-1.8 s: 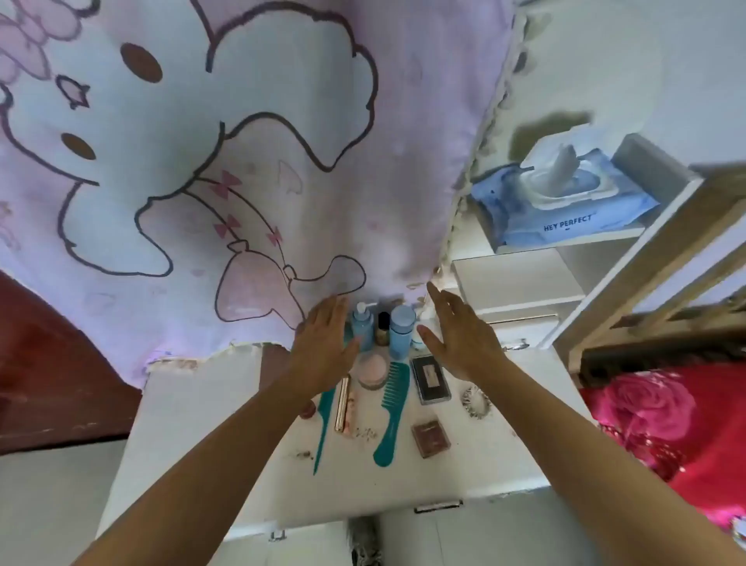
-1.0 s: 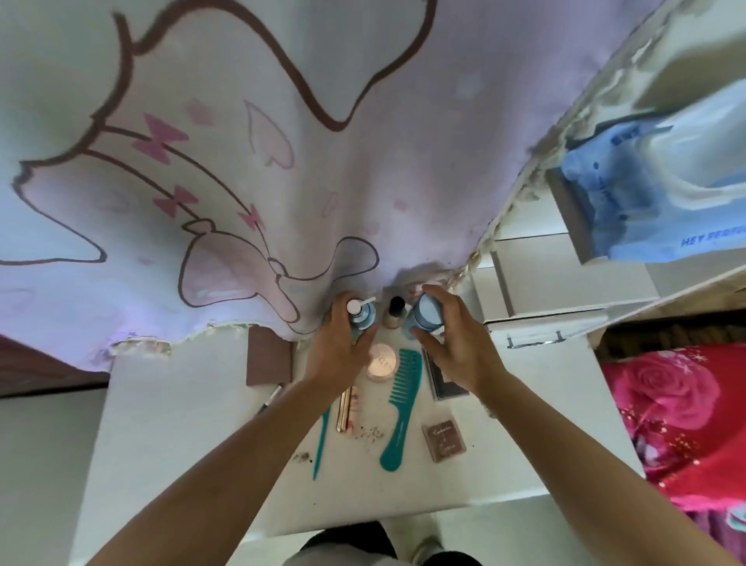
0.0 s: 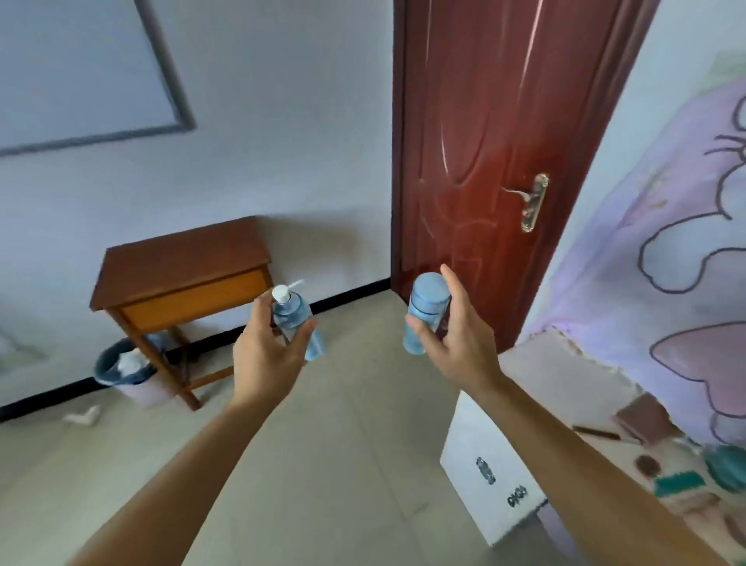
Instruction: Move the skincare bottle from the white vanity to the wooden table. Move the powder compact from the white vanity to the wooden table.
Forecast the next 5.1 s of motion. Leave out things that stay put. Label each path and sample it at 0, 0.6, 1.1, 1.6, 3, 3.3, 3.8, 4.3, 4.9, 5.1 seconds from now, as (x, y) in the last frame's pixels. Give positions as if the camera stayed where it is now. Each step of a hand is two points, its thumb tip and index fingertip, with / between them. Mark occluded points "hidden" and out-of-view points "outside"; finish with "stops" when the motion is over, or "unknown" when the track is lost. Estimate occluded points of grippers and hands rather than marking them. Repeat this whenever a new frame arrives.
blue pump bottle: (296, 322) (53, 286) (91, 203) (107, 206) (140, 225) stops
blue bottle with round cap: (425, 312) (161, 262) (159, 195) (164, 204) (165, 221) stops
left hand: (311, 322)/(283, 298) (67, 279)/(34, 261) (99, 200)/(80, 187) (112, 202)/(101, 193) (138, 207)/(128, 196) (193, 173)/(197, 167) (342, 179)/(355, 164) (499, 255)/(531, 242) (648, 412)/(696, 406) (687, 441)/(733, 433)
right hand: (410, 317)/(445, 268) (136, 262)/(147, 219) (140, 191)/(156, 162) (147, 201)/(157, 186) (179, 202)/(190, 192) (234, 187)/(252, 177) (365, 215)/(390, 201) (523, 322)/(574, 311) (708, 502)/outside outside

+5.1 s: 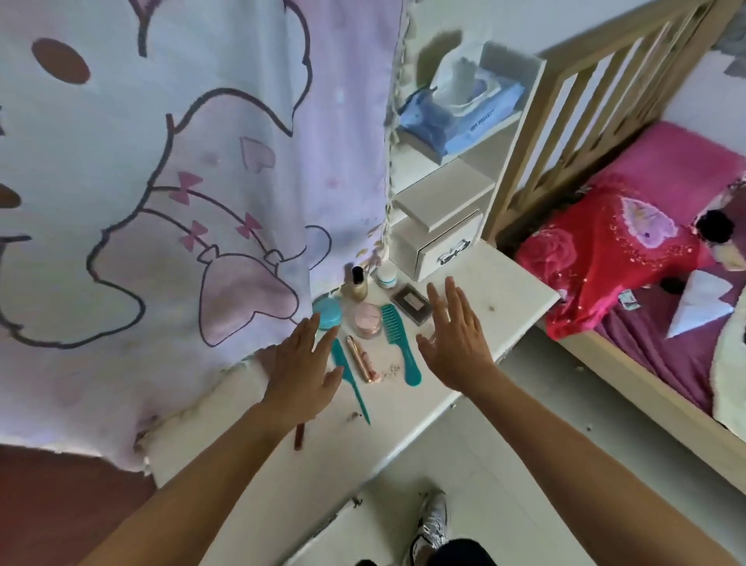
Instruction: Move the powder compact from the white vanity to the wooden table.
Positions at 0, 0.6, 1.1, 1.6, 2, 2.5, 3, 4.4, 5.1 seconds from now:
round teal jar: (328, 312) (328, 312) (328, 306) (343, 310) (288, 437) hidden hidden hidden hidden
round pink powder compact: (365, 320) (365, 320) (366, 318) (413, 290) (335, 345) outside hidden hidden hidden
left hand: (342, 362)/(332, 322) (351, 320)/(344, 292) (341, 333)/(340, 295) (352, 325)/(343, 289) (316, 439)/(278, 414) unknown
right hand: (416, 335)/(433, 281) (377, 312)/(375, 280) (363, 332)/(363, 308) (416, 305)/(409, 280) (354, 362)/(327, 335) unknown

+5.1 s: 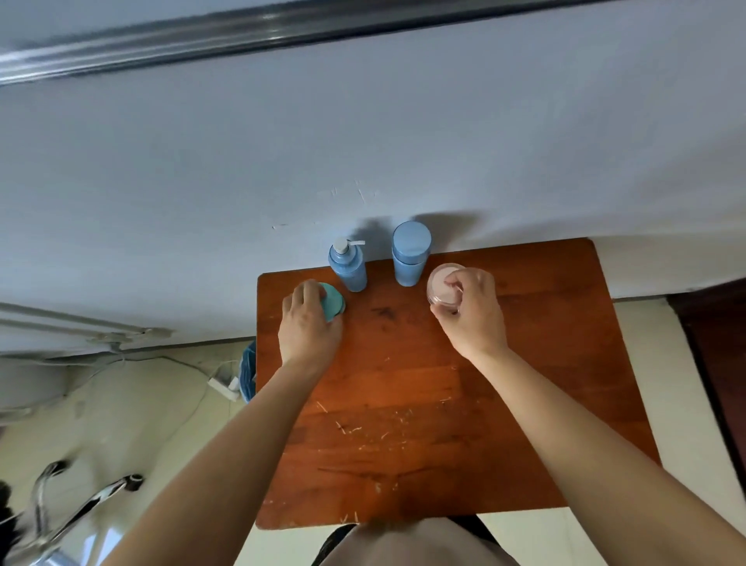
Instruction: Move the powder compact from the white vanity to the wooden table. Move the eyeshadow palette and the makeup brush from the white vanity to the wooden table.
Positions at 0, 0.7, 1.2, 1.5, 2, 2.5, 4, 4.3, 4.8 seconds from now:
round teal jar: (328, 301) (318, 286) stops
round pink powder compact: (448, 287) (443, 270) stops
left hand: (338, 315)/(320, 289) (311, 285)/(283, 238) (671, 472)/(643, 307) unknown
right hand: (435, 307)/(450, 281) (471, 270)/(498, 220) outside unknown

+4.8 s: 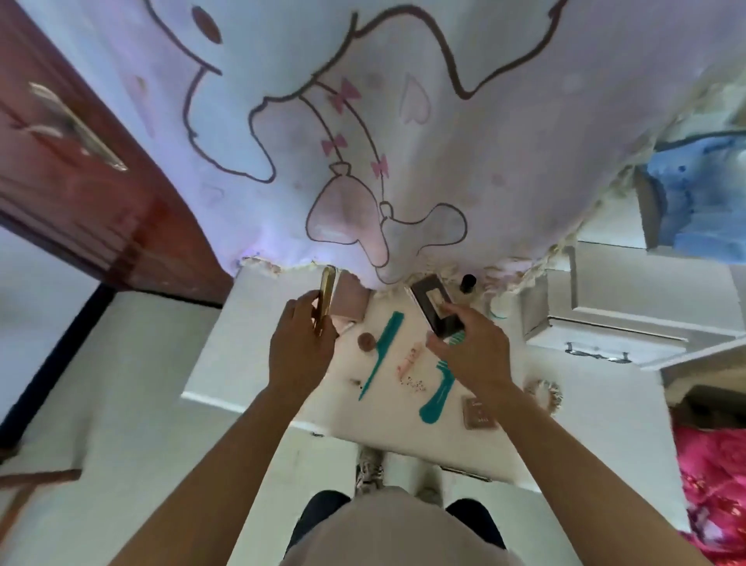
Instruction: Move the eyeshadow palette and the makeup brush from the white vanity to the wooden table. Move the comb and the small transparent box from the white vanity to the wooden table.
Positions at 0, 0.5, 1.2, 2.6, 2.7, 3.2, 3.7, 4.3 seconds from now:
slim gold makeup brush: (325, 296) outside outside outside outside outside outside outside
dark rectangular eyeshadow palette: (437, 305) outside outside outside outside outside outside outside
left hand: (327, 321)/(322, 296) outside outside outside outside outside outside outside
right hand: (427, 336)/(439, 306) outside outside outside outside outside outside outside

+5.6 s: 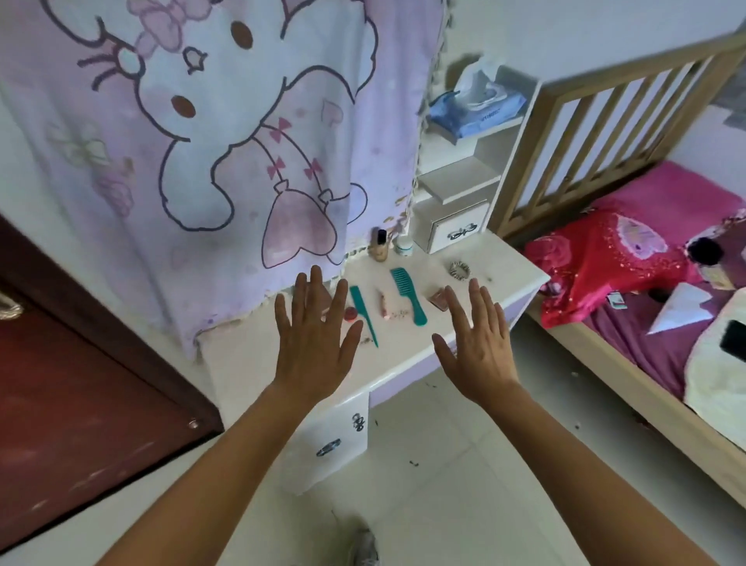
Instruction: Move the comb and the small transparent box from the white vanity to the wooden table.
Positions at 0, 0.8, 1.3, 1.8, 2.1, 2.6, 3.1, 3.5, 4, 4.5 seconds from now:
teal wide-tooth comb: (409, 294) (409, 294) (409, 294) (399, 282) (366, 250) (251, 430) hidden hidden hidden hidden
small transparent square box: (441, 300) (441, 300) (444, 306) (439, 276) (409, 245) (307, 344) outside hidden hidden hidden
left hand: (356, 320)/(340, 285) (422, 293)/(403, 280) (419, 313)/(409, 311) (391, 296)/(388, 300) (366, 276)/(365, 275) (291, 500)/(283, 497) unknown
right hand: (436, 334)/(452, 286) (463, 285)/(460, 262) (454, 316)/(441, 303) (441, 287)/(431, 272) (412, 258)/(401, 239) (318, 363)/(286, 343) outside unknown

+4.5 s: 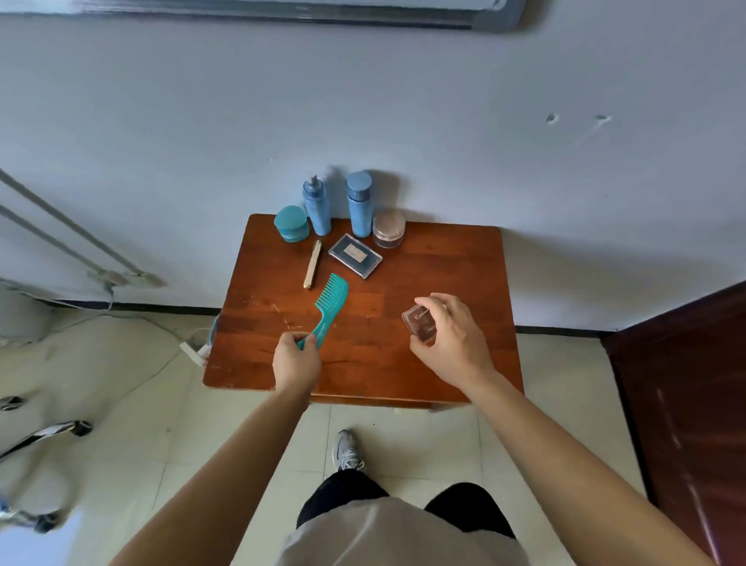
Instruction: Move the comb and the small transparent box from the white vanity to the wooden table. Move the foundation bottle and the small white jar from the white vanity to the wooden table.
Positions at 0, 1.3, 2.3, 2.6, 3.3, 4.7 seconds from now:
teal wide-tooth comb: (325, 313) (346, 289) hidden hidden hidden hidden
small transparent square box: (422, 321) (402, 281) hidden hidden hidden hidden
left hand: (310, 332)/(309, 333) (363, 173)/(345, 140) unknown
right hand: (412, 338)/(420, 299) (465, 188)/(477, 167) unknown

